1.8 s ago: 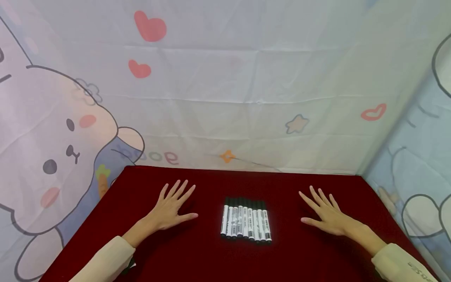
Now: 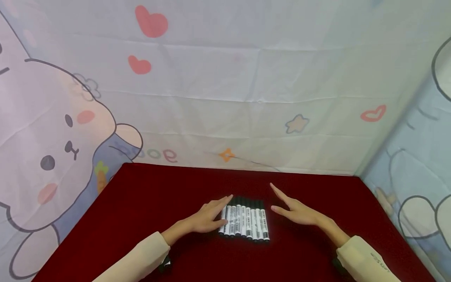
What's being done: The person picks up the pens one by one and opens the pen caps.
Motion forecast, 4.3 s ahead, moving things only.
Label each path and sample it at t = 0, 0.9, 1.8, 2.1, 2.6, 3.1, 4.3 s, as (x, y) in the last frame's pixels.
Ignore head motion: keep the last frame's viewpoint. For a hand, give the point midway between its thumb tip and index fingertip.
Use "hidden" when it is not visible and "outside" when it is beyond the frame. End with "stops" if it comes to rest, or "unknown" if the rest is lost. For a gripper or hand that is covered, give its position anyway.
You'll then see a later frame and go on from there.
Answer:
white marker pen: (223, 217) (219, 216) (218, 204) (225, 204) (235, 209) stops
black pen cap: hidden (224, 201) (233, 194) (242, 200) (253, 208) (255, 212) (255, 211)
left hand: (228, 204) (222, 208) (219, 198) (226, 200) (235, 203) (238, 206) (242, 208)
right hand: (267, 191) (275, 185) (268, 188) (264, 194) (254, 198) (250, 206) (249, 210)

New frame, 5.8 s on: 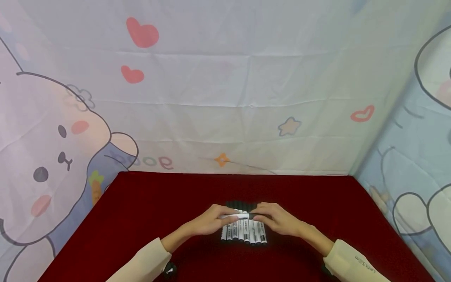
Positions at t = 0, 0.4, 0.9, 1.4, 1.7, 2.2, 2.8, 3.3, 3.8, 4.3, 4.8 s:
white marker pen: (235, 216) (238, 216) (238, 213) (237, 208) (237, 210) (242, 207) (240, 211) (241, 211) (234, 201) (223, 206) (219, 205)
black pen cap: (253, 215) (256, 216) (257, 213) (254, 208) (255, 210) (257, 207) (258, 211) (257, 210) (272, 196) (266, 200) (268, 205)
left hand: (238, 212) (240, 211) (241, 210) (240, 206) (240, 207) (241, 205) (242, 208) (242, 207) (234, 198) (225, 203) (221, 203)
right hand: (248, 214) (251, 213) (251, 212) (248, 208) (249, 208) (251, 206) (249, 211) (250, 211) (267, 198) (260, 201) (262, 206)

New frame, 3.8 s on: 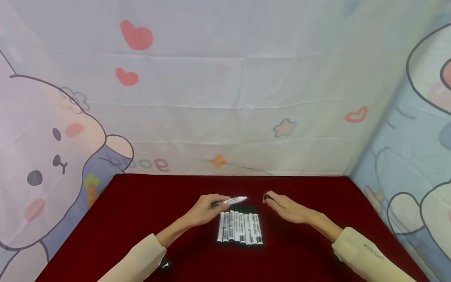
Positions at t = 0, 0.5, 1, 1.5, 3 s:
white marker pen: (230, 202) (219, 207) (215, 207) (209, 205) hidden
black pen cap: (267, 197) (261, 201) (264, 206) (263, 212) hidden
left hand: (230, 200) (221, 204) (217, 204) (211, 198) unknown
right hand: (262, 199) (256, 202) (258, 207) (259, 211) unknown

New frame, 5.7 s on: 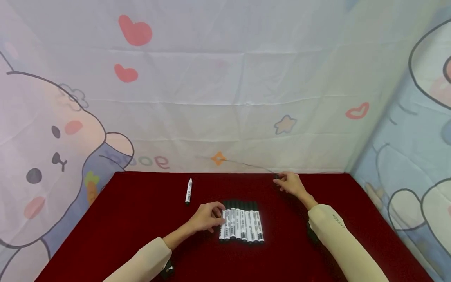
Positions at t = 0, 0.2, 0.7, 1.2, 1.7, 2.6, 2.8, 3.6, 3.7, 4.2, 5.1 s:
white marker pen: (223, 225) (224, 225) (223, 225) (222, 226) (217, 232) (209, 225) (212, 224) (224, 226) (224, 226) (225, 226) hidden
black pen cap: (225, 204) (226, 204) (225, 205) (224, 205) (224, 211) (226, 210) (230, 209) (246, 219) (246, 220) (247, 221) hidden
left hand: (224, 211) (225, 212) (224, 213) (224, 213) (219, 218) (213, 213) (216, 212) (227, 215) stops
right hand: (271, 176) (272, 177) (272, 179) (273, 179) (276, 175) (256, 192) (254, 194) (244, 211) stops

